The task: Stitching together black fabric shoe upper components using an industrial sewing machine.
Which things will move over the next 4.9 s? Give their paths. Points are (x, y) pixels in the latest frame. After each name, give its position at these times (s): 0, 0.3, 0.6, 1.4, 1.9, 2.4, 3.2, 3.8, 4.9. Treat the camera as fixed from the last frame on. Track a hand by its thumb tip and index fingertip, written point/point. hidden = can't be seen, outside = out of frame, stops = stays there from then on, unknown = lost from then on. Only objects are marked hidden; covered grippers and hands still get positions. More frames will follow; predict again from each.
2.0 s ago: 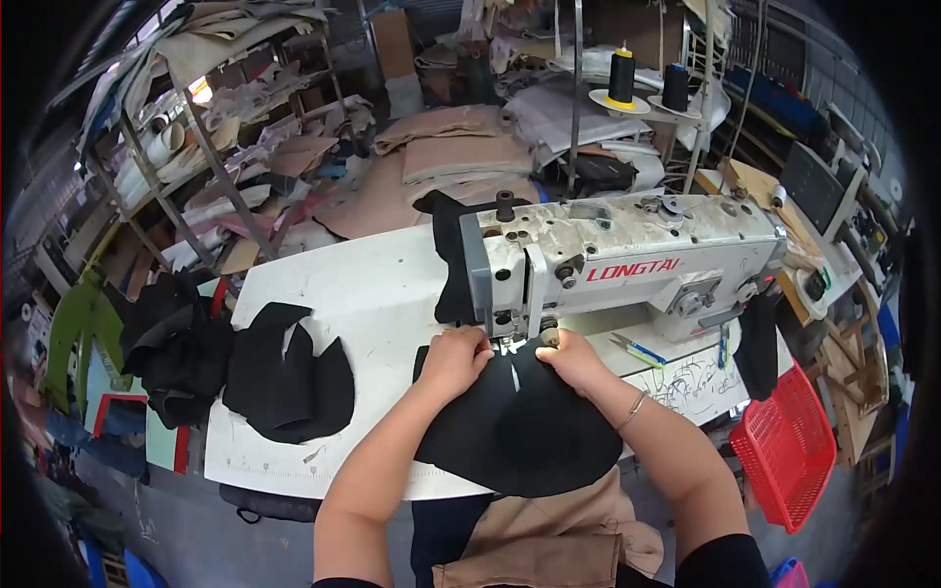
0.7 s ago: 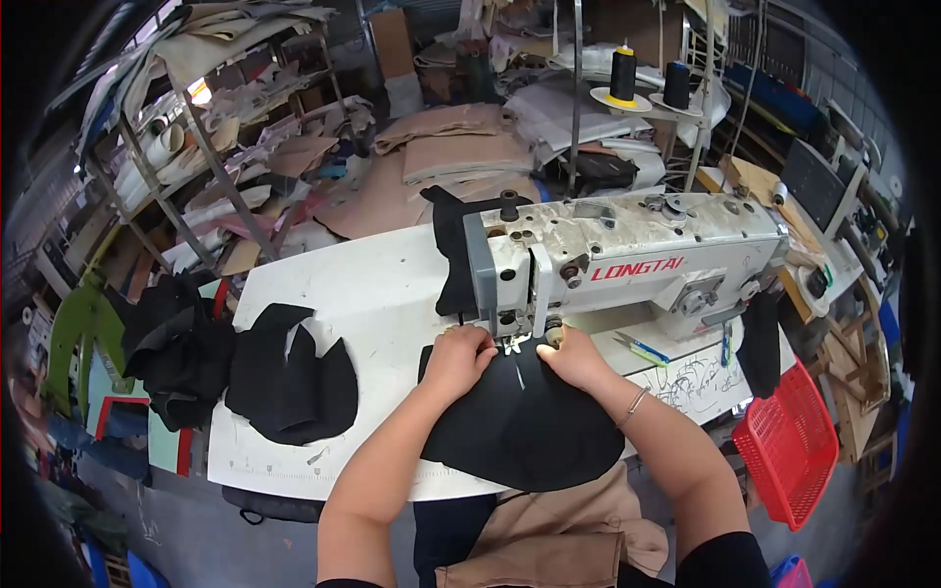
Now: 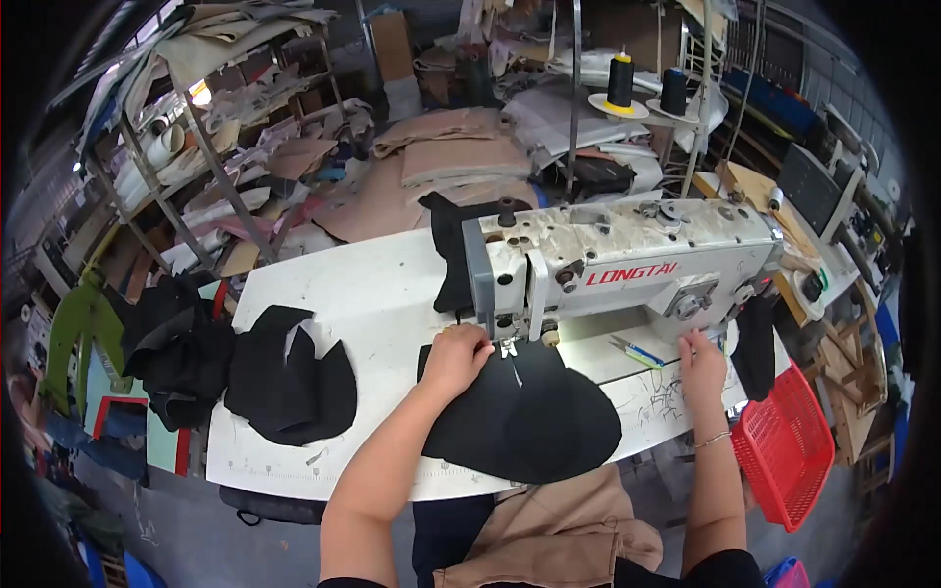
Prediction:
black fabric shoe upper assembly: (518, 416) (519, 417) (515, 419) (497, 410) (491, 407) (485, 401) (490, 404) (488, 395) (478, 369)
left hand: (489, 352)/(482, 347) (492, 355)/(486, 350) (487, 358)/(481, 353) (548, 492)/(567, 470) (513, 455)/(523, 446) (520, 479)/(537, 454) (538, 485)/(554, 458) (535, 480)/(556, 448) (507, 443)/(516, 425)
right hand: (685, 343)/(690, 338) (684, 346)/(688, 337) (622, 391)/(635, 353) (548, 443)/(522, 424) (556, 377)/(550, 360) (554, 442)/(530, 423) (562, 456)/(539, 433) (560, 443)/(534, 421) (542, 400)/(522, 389)

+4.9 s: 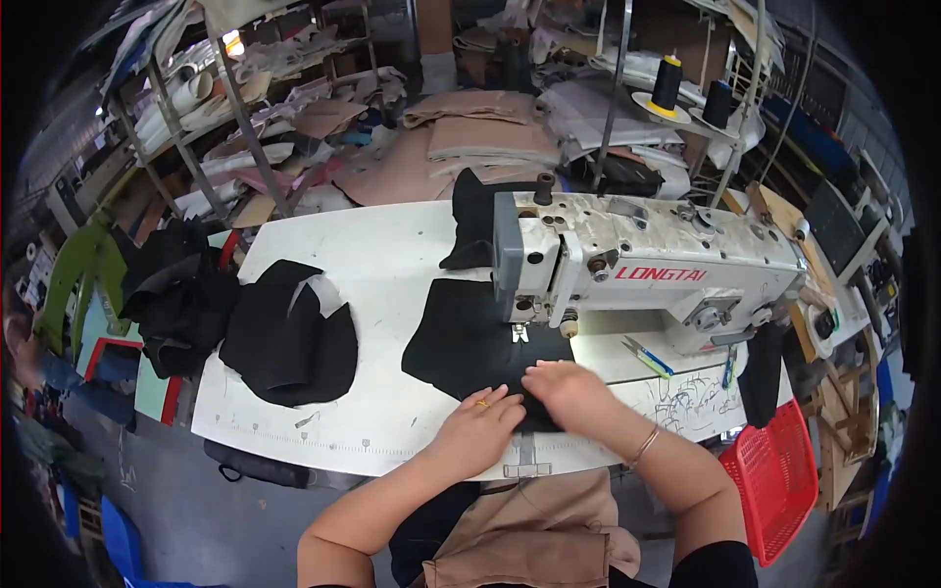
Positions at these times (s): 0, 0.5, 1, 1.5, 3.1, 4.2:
black fabric shoe upper assembly: (485, 350) (486, 351) (486, 341) (476, 322) (480, 304) (499, 356)
left hand: (504, 431)/(517, 414) (503, 432)/(515, 410) (504, 422)/(515, 405) (508, 405)/(520, 389) (433, 316)/(431, 291) (530, 277)/(528, 249)
right hand: (547, 391)/(528, 377) (550, 393)/(535, 383) (551, 388)/(539, 378) (552, 374)/(538, 361) (563, 350)/(540, 339) (536, 396)/(526, 375)

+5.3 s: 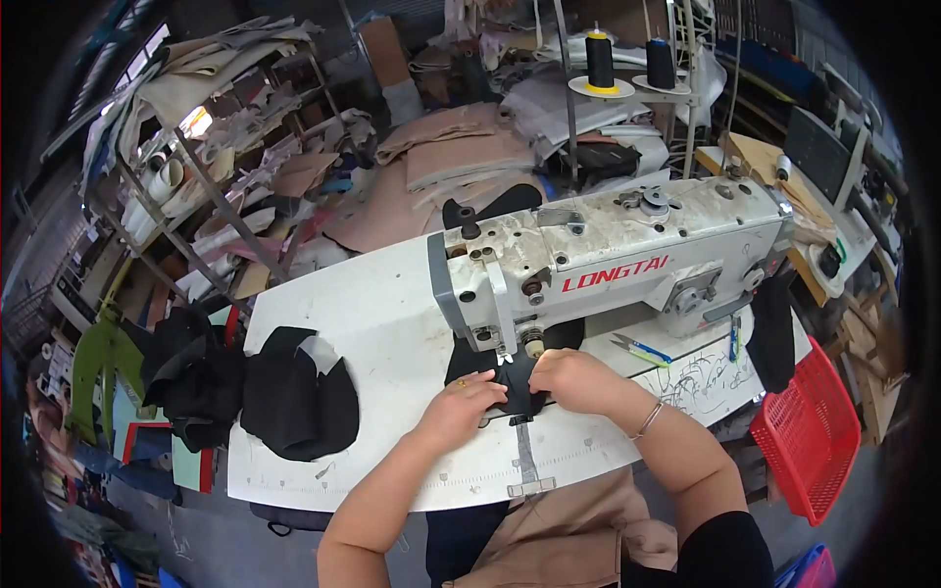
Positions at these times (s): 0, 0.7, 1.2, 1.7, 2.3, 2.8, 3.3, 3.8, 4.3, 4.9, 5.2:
black fabric shoe upper assembly: (512, 373) (509, 376) (492, 356) (517, 365) (514, 369) (481, 362) (490, 358) (490, 368) stops
gray reinforcing tape strip: (525, 454) (525, 454) (525, 454) (525, 454) (546, 501) (524, 454) stops
left hand: (482, 407)/(500, 399) (471, 379)/(483, 371) (472, 380)/(475, 365) (473, 367)/(473, 358) (478, 365)/(481, 356) (477, 389)/(493, 374) (495, 397)/(506, 387) (496, 402)/(505, 393) (490, 401)/(502, 392) (493, 399)/(504, 393) (485, 400)/(503, 387)
right hand: (547, 391)/(539, 391) (541, 383)/(528, 378) (531, 357)/(537, 352) (540, 521)/(544, 501) (553, 521)/(553, 523) (542, 347)/(544, 336) (532, 354)/(532, 345) (538, 401)/(529, 397) (541, 395)/(530, 392) stops

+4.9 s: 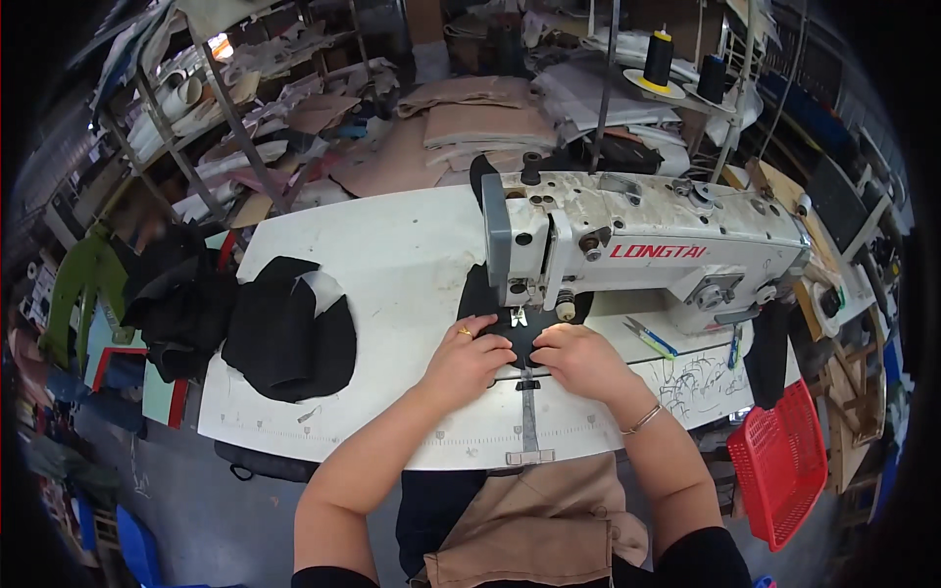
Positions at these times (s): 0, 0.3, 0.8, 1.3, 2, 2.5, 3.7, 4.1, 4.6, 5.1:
black fabric shoe upper assembly: (513, 328) (511, 324) (496, 298) (476, 275) (474, 281) (472, 261) stops
large curved black fabric panel: (279, 328) (279, 328) (279, 328) (279, 328) (279, 328) (279, 328) (481, 411) (484, 420) (473, 400) (477, 397)
small black fabric panel: (767, 356) (767, 356) (767, 356) (767, 356) (767, 356) (768, 357) (737, 380) (628, 409) (571, 391) (564, 389)
left hand: (497, 362)/(510, 357) (488, 362)/(510, 351) (492, 340)/(507, 330) (492, 325)/(502, 319) (478, 321)/(492, 312) (405, 292)/(410, 276) (555, 515)/(562, 470) (521, 364)/(524, 334) (501, 345)/(499, 332) (501, 333)/(496, 325)
right hand: (551, 365)/(537, 358) (547, 362)/(535, 358) (547, 343)/(540, 339) (662, 339)/(665, 328) (745, 335)/(753, 324) (778, 351)/(792, 346) (746, 389)/(741, 372) (637, 393)/(628, 384) (573, 364)/(562, 345) (566, 371)/(555, 358)

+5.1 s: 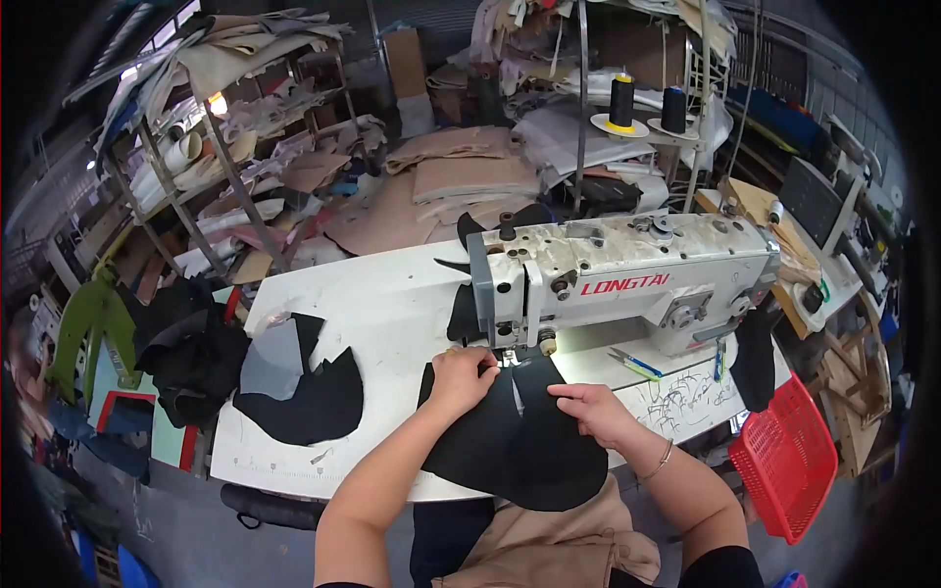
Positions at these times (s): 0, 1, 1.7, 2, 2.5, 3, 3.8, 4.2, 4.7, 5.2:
right hand: (559, 403)/(548, 393) (554, 402)/(545, 393) (558, 415)/(546, 397) (557, 414)/(545, 396) (555, 409)/(544, 395) (554, 410)/(543, 395) (555, 411)/(542, 397) (555, 409)/(543, 396) (552, 404)/(542, 393) (688, 356)/(701, 333)

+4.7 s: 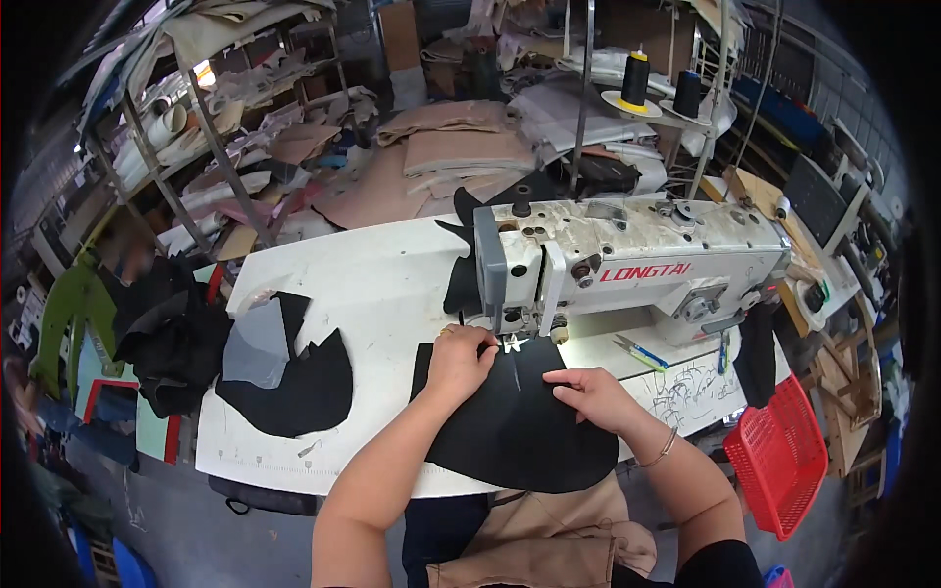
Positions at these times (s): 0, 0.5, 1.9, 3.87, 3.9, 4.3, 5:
large curved black fabric panel: (473, 422) (475, 420) (467, 400) stops
gray reinforcing tape strip: hidden hidden hidden (518, 492) (518, 489) (512, 472) (513, 485)
left hand: (493, 349)/(490, 343) (495, 348)/(491, 343) (510, 494)/(511, 478) (545, 527)/(565, 516) (543, 531)/(563, 521) (521, 500)/(511, 487) (492, 515)/(486, 498)
right hand: (555, 393)/(543, 380) (693, 347)/(708, 324) (545, 468)/(531, 440) (608, 557)/(603, 561) (617, 553)/(613, 559) (752, 480)/(740, 485) (671, 516)/(679, 505)

